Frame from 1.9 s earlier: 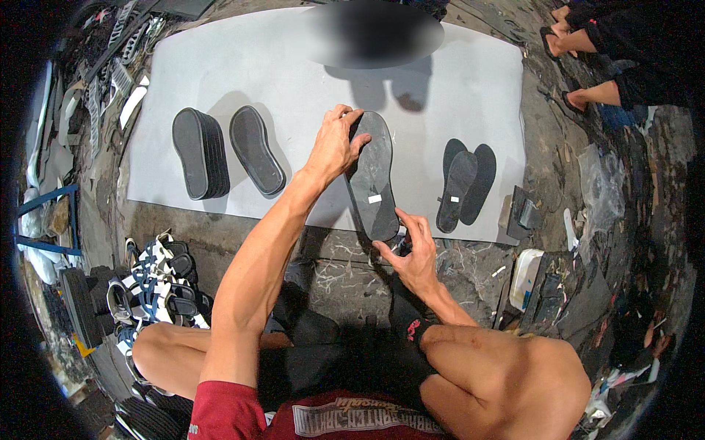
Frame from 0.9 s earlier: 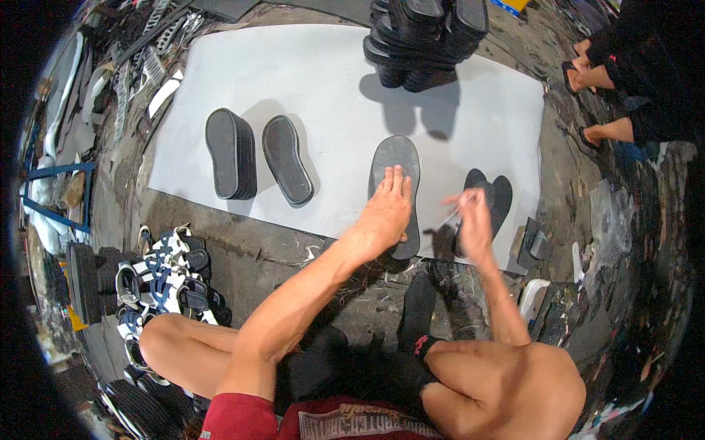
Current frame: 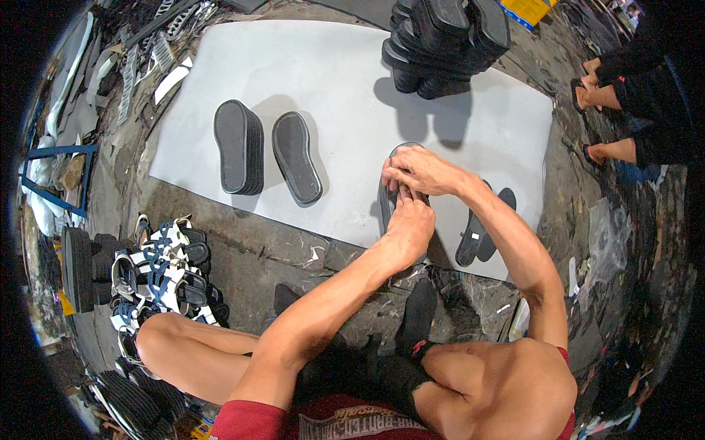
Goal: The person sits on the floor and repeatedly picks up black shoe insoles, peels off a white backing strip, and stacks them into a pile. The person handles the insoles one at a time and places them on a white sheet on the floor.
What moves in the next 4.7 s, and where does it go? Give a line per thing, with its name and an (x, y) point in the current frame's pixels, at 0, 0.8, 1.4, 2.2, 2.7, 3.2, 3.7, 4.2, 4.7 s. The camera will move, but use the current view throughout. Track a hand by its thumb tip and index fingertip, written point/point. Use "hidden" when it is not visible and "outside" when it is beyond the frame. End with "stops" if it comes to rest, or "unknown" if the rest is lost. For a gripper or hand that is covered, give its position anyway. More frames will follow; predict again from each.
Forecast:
gray insole template with white label: (397, 194) (409, 193) (404, 194) (406, 198) (409, 201) (410, 201) (406, 195) (434, 179) (403, 196)
black rubber sole: hidden hidden hidden hidden hidden hidden hidden (343, 167) (293, 156)
left hand: (415, 227)/(413, 216) (406, 245)/(417, 186) (406, 218)/(412, 179) (406, 242)/(428, 178) (404, 246)/(425, 173) (403, 246)/(421, 175) (428, 258)/(390, 205) (364, 217)/(318, 185) (401, 174)/(397, 145)
right hand: (385, 172)/(389, 180) (433, 246)/(428, 238) (383, 238)/(390, 214) (443, 247)/(439, 246) (414, 271)/(410, 267) (434, 253)/(432, 252) (411, 229)/(433, 213) (420, 219)/(452, 194) (388, 238)/(419, 210)

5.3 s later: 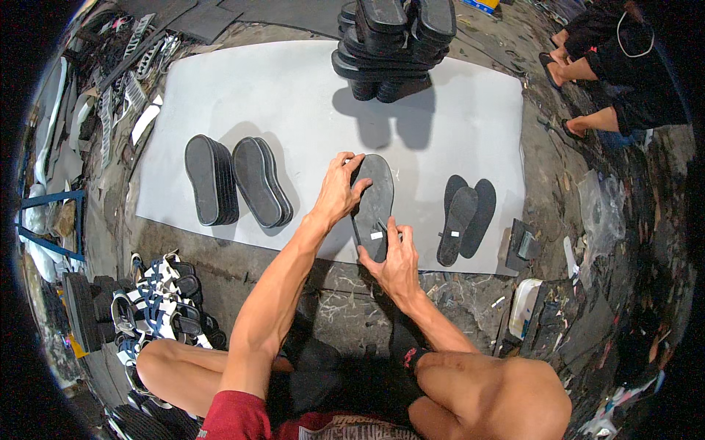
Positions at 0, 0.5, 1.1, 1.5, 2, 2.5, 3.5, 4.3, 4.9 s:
left hand: (368, 183)/(361, 155) (369, 181)/(361, 154) (369, 181)/(363, 153) (377, 239)/(383, 196) (396, 235)/(387, 217) (397, 239)/(389, 221) (377, 246)/(383, 195) (384, 219)/(388, 186) (390, 216)/(393, 190)
right hand: (363, 250)/(393, 217) (390, 269)/(408, 244) (380, 275)/(398, 249) (405, 260)/(412, 249) (356, 180)/(358, 186) (349, 186)/(354, 187) (402, 241)/(400, 234) (363, 242)/(361, 222) (381, 281)/(378, 274)

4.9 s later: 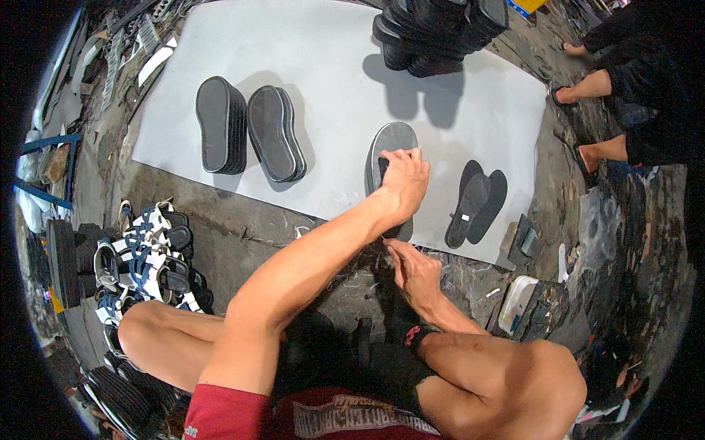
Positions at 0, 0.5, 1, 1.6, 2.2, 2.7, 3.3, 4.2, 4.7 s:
gray insole template with white label: (393, 170) (396, 175) (394, 181) (396, 180) (413, 167) (391, 175) (391, 177) (390, 182) (386, 179)
black rubber sole: hidden hidden hidden hidden (372, 172) (268, 134) stops
left hand: (405, 189)/(413, 164) (391, 210)/(407, 169) (388, 216)/(397, 175) (394, 213)/(387, 167) (382, 225)/(346, 185) (382, 157)/(377, 126) (387, 157)/(385, 126) (390, 210)/(399, 166) (408, 208)/(402, 182)
right hand: (391, 253)/(389, 245) (422, 213)/(421, 214) (426, 223)/(423, 220) (432, 218)/(423, 224) (403, 190)/(421, 178) (373, 214)/(408, 187) (371, 215)/(407, 188) (386, 246)/(408, 223) (405, 142)/(398, 150)

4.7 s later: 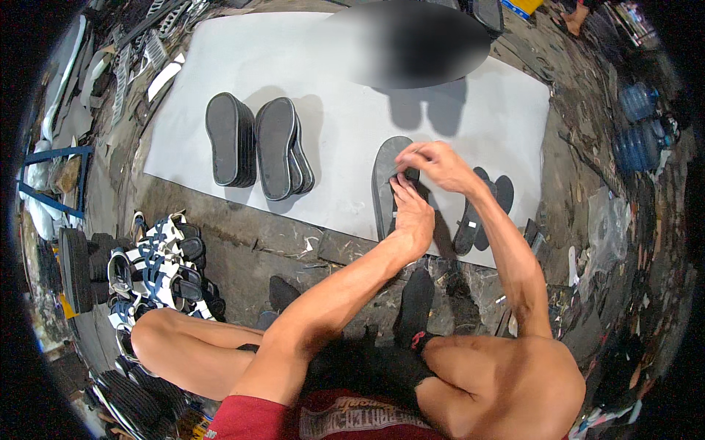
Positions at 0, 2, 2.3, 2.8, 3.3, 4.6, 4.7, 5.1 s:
black rubber sole: hidden hidden hidden hidden (377, 190) (268, 143) stops
left hand: (414, 217)/(408, 191) (409, 206)/(409, 179) (414, 201)/(412, 176) (399, 209)/(409, 184) (414, 244)/(371, 202) (391, 170)/(390, 141) stops
right hand: (407, 152)/(401, 160) (381, 227)/(377, 210) (382, 226)/(382, 208) (422, 229)/(421, 230) (385, 220)/(417, 195) (376, 226)/(409, 202) (376, 225)/(409, 201) (394, 239)/(419, 211)

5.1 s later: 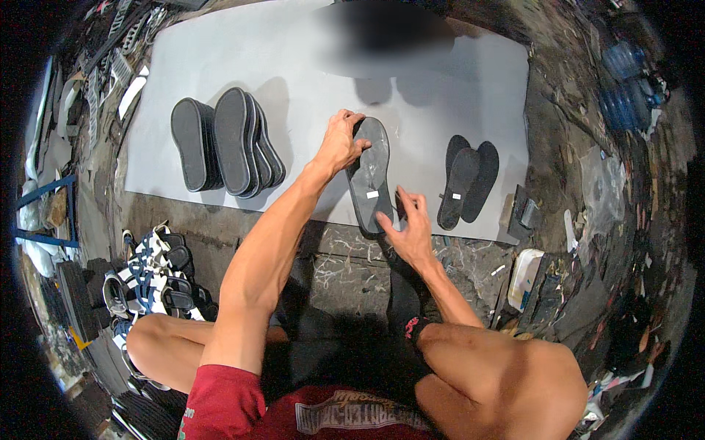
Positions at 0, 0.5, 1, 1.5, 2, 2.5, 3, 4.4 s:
left hand: (367, 144)/(363, 116) (368, 146)/(363, 117) (369, 143)/(363, 116) (361, 159)/(372, 137) (379, 193)/(376, 165) (397, 202)/(390, 180) (394, 200)/(388, 179) (399, 189)/(394, 153)
right hand: (375, 220)/(399, 188) (374, 234)/(393, 209) (373, 234)/(391, 207) (370, 235)/(388, 208) (444, 176)/(433, 185) (351, 150)/(353, 156) (345, 142)/(350, 147) (363, 205)/(355, 183)

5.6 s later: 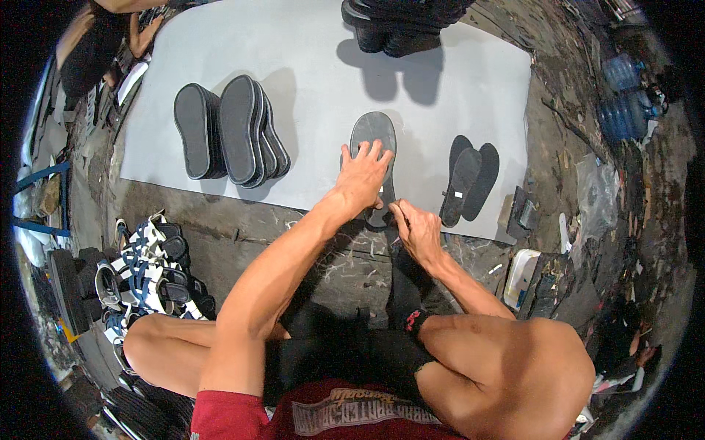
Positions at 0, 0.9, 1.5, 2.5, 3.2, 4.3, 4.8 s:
gray insole template with white label: (374, 167) (375, 170) (369, 164) (391, 155) (404, 180) (440, 243) (440, 243)
black rubber sole: hidden hidden hidden (237, 111) (250, 115) (353, 146) (347, 185)
stack of black rubber soles: (253, 134) (253, 134) (253, 134) (253, 134) (255, 127) (369, 162) (372, 202)
left hand: (375, 203)/(386, 153) (374, 205)/(382, 152) (382, 203)/(372, 154) (270, 150)/(229, 129) (260, 136)/(264, 141) (372, 206)/(324, 159) (384, 231)/(327, 186)
right hand: (396, 208)/(396, 209) (397, 218)/(396, 216) (421, 172)/(415, 171) (395, 183)/(422, 162) (409, 211)/(424, 191) (424, 136)/(424, 130) (365, 150)/(348, 114)

